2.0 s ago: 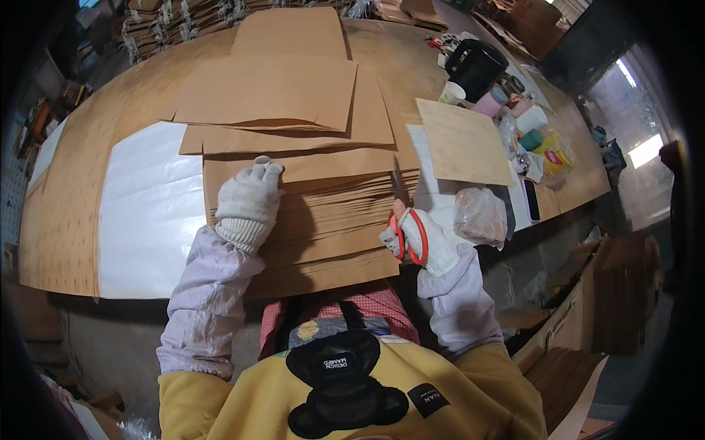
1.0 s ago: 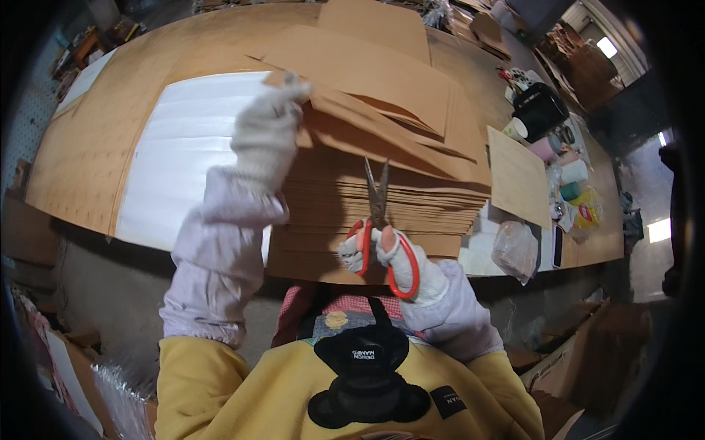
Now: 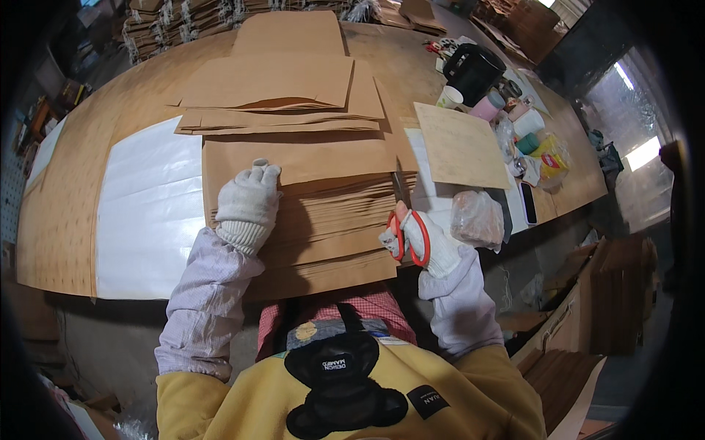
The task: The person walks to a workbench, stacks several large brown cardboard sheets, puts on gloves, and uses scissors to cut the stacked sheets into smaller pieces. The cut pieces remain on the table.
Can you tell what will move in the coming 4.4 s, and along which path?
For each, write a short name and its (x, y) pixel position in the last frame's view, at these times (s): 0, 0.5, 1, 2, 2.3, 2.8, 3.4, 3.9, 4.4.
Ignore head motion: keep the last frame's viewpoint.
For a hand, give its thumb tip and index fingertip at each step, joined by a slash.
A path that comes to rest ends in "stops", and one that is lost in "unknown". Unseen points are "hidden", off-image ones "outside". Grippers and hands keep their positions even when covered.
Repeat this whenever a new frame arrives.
red-handled scissors: (403, 214) (304, 233) (290, 237) (402, 212) (402, 210) (240, 232) (329, 234) (340, 236) (399, 211)
brown cardboard sheet: (303, 157) (298, 156) (297, 145) (290, 100) hidden hidden hidden hidden hidden
brown cardboard sheet: hidden hidden (302, 148) (302, 148) (302, 148) (295, 148) (282, 81) (284, 111) hidden
left hand: (272, 192)/(273, 169) (213, 203)/(212, 169) (200, 152)/(211, 136) (270, 191)/(272, 168) (239, 188)/(233, 154) (213, 204)/(218, 176) (143, 102)/(140, 91) (274, 189)/(272, 165) (259, 195)/(255, 165)
right hand: (398, 205)/(396, 229) (304, 225)/(301, 264) (286, 250)/(280, 263) (399, 203)/(393, 233) (399, 199)/(390, 227) (232, 222)/(245, 255) (338, 221)/(322, 264) (324, 234)/(333, 255) (392, 202)/(388, 232)

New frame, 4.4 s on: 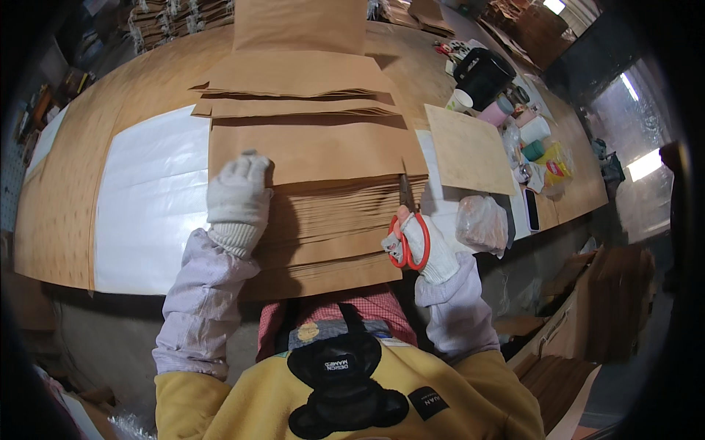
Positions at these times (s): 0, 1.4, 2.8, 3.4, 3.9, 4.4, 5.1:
red-handled scissors: (409, 213) (338, 223) (247, 227) (345, 237) (358, 243) (408, 214) (278, 237)
brown cardboard sheet: hidden (309, 133) (303, 131) (309, 55) (302, 77) stops
left hand: (266, 192)/(264, 161) (286, 197)/(281, 164) (219, 199)/(223, 170) (241, 127)/(233, 106) (277, 190)/(279, 166) (257, 186)/(251, 152) (217, 167)/(219, 141)
right hand: (402, 204)/(396, 234) (338, 217)/(335, 255) (236, 223)/(246, 254) (359, 218)/(336, 266) (353, 235)/(349, 255) (407, 206)/(400, 234) (265, 238)/(269, 265)

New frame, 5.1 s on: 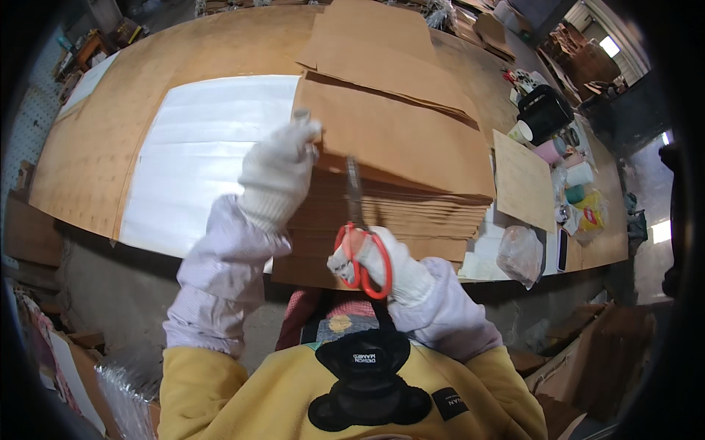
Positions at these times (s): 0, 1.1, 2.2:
red-handled scissors: (357, 229) (468, 232) (400, 231)
brown cardboard sheet: hidden (404, 132) (406, 97)
left hand: (304, 144)/(312, 118) (353, 183)/(365, 158) (317, 55)/(315, 42)
right hand: (345, 227)/(339, 254) (469, 224)/(455, 252) (417, 228)/(383, 260)

